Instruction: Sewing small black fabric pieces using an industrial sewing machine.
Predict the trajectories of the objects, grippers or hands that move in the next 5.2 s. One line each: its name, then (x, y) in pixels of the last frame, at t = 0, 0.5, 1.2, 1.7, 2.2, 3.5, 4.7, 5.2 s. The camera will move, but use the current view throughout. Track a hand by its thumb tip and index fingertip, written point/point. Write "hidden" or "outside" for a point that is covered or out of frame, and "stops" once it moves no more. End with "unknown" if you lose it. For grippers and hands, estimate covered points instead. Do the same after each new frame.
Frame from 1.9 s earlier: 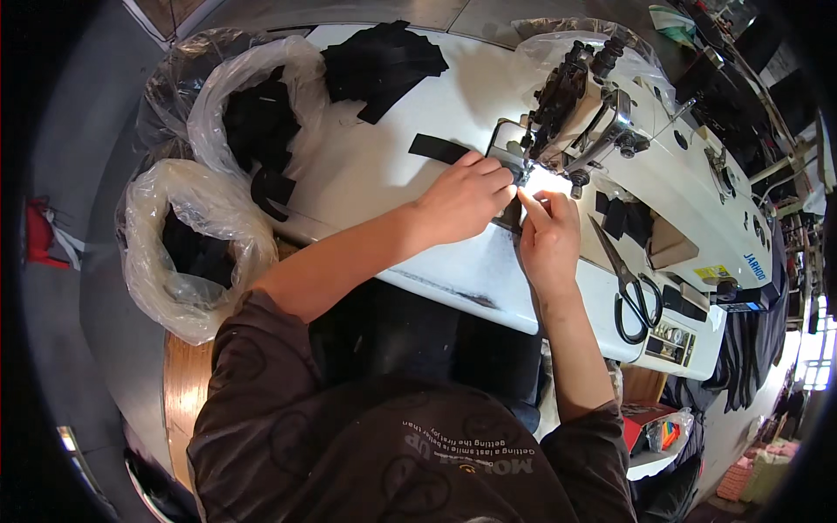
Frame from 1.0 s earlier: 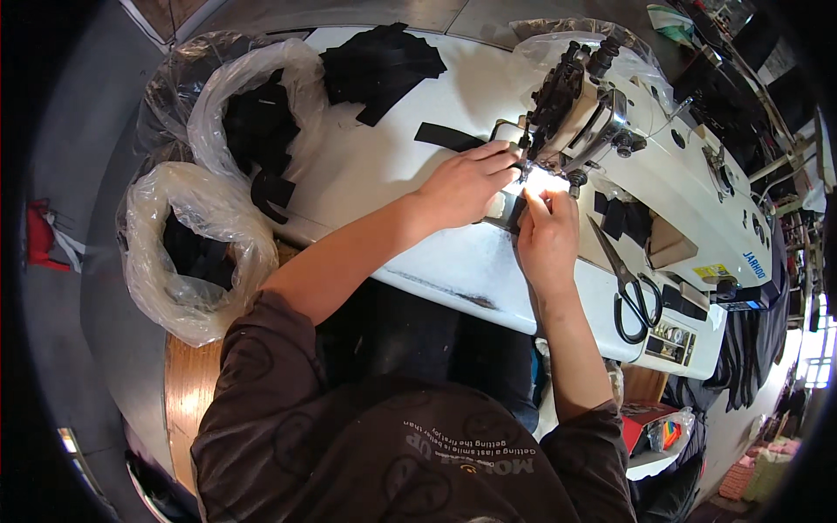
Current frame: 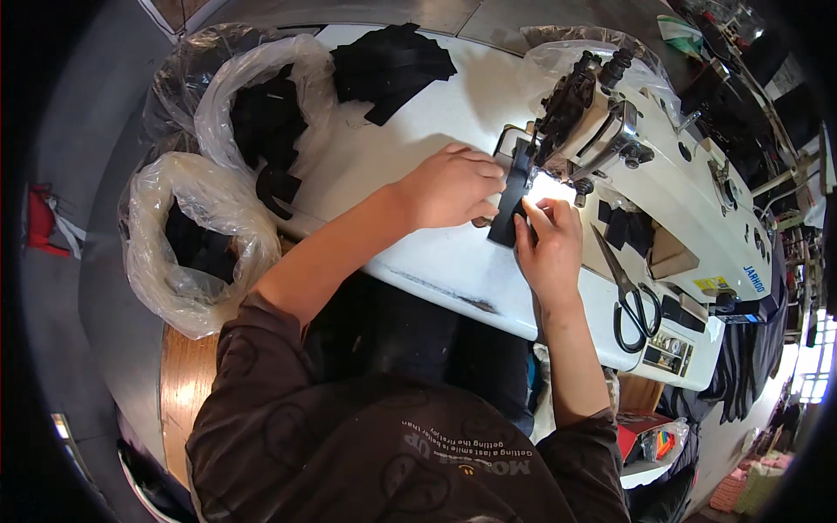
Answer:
black fabric strip: (514, 194) (527, 179) (516, 173) (509, 197) (521, 180) (521, 165) (525, 140) (525, 140)
left hand: (491, 215)/(500, 185) (244, 239)/(242, 236) (220, 239)/(221, 237) (478, 209)/(471, 206) (506, 198)/(503, 191) (495, 216)/(503, 210) (315, 153)/(314, 152) (340, 94)/(325, 95)
right hand: (521, 219)/(528, 200) (538, 212)/(542, 197) (533, 209)/(539, 195) (524, 217)/(529, 201) (536, 218)/(534, 204) (523, 219)/(524, 201) (542, 212)/(539, 196) (547, 226)/(547, 210)

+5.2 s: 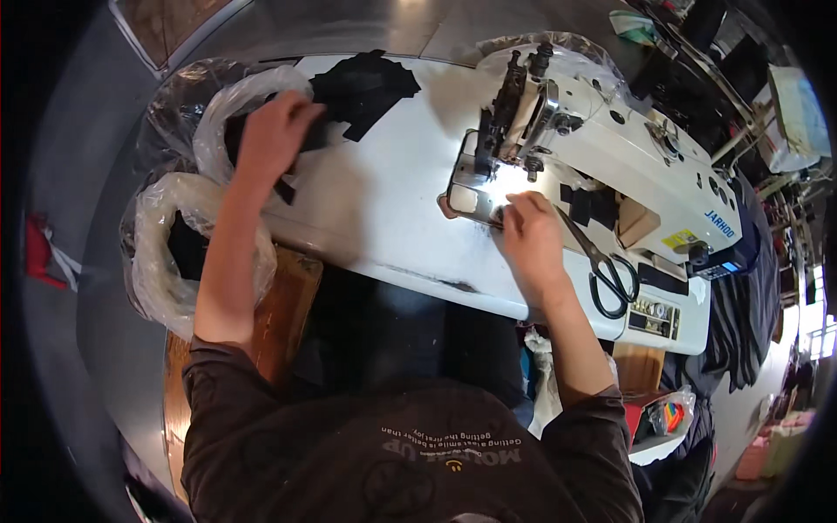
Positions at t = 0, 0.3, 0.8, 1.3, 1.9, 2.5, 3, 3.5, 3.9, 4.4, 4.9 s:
black fabric strip: (298, 141) (490, 222) (501, 212) (503, 216) (507, 212) (494, 206) (507, 196) (511, 193) (513, 183) (514, 180) (481, 191)
black fabric strip: (288, 177) (501, 234) (511, 236) stops
left hand: (319, 114)/(306, 117) (498, 201)/(498, 192) (471, 204)/(479, 197) (496, 199)/(505, 185) (461, 211)/(476, 200) (468, 229)/(482, 210) (464, 207)/(477, 200) (463, 202)/(478, 194) (465, 188)/(481, 180) (466, 188)/(482, 177) (466, 204)/(469, 195)
right hand: (514, 212)/(512, 198) (585, 206)/(596, 200) (594, 215)/(604, 209) (534, 211)/(529, 210) (501, 225)/(503, 208) (503, 226)/(498, 207) (500, 216)/(494, 199) (499, 210)/(494, 193) (500, 208)/(498, 188) (502, 215)/(497, 202) (497, 224)/(488, 209)

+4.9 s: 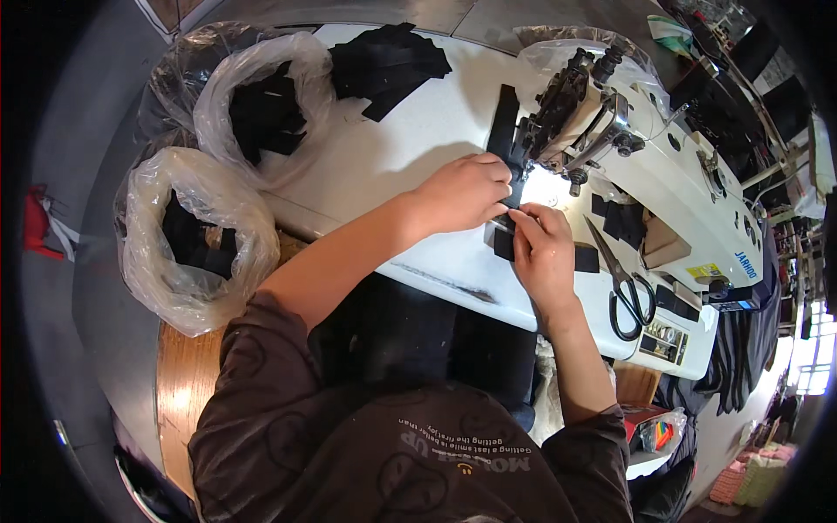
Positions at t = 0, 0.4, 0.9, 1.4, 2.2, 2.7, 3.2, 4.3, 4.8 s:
large black-handled scissors: (621, 278) (621, 278) (625, 286) (525, 223) (631, 281) stops
black fabric strip: (504, 120) (504, 120) (411, 154) (401, 141) (377, 56) hidden hidden hidden hidden
black fabric strip: (513, 194) (518, 184) (514, 175) (514, 175) (514, 175) (521, 169) (519, 165) stops
left hand: (492, 202)/(496, 193) (504, 194)/(505, 185) (488, 178)/(490, 157) (469, 152)/(478, 148) (422, 72)/(420, 51) (502, 190)/(507, 183) (499, 193)/(510, 188) (490, 196)/(502, 194) (489, 200)/(506, 195)
right hand: (524, 229)/(516, 212) (564, 245)/(556, 223) (626, 323)/(634, 286) (540, 204)/(509, 251) (632, 311)/(645, 290) (524, 221)/(524, 210) (521, 203)/(522, 198) (524, 218)/(521, 200) (530, 218)/(526, 200)

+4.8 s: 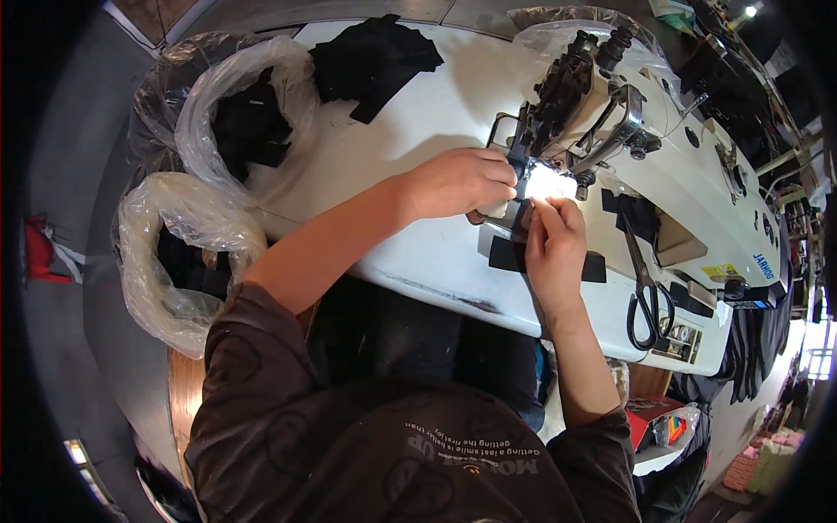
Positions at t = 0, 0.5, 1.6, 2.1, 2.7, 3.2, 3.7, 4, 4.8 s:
black fabric strip: (519, 157) (521, 141) (457, 157) (462, 144) (513, 164) (505, 228) (501, 187) (512, 173) (505, 179)
left hand: (489, 200)/(507, 195) (497, 184)/(506, 184) (492, 203)/(509, 192) (491, 185)/(512, 173) (488, 195)/(504, 183) (499, 220)/(501, 196) (482, 193)/(487, 173) (384, 232)/(375, 228) (146, 256)/(146, 232)
right hand: (534, 219)/(528, 200) (535, 216)/(525, 191) (535, 217)/(523, 193) (534, 211)/(526, 187) (530, 219)/(531, 203) (515, 230)/(518, 212) (514, 221)/(515, 196) (528, 217)/(526, 193) (512, 213)/(513, 199)

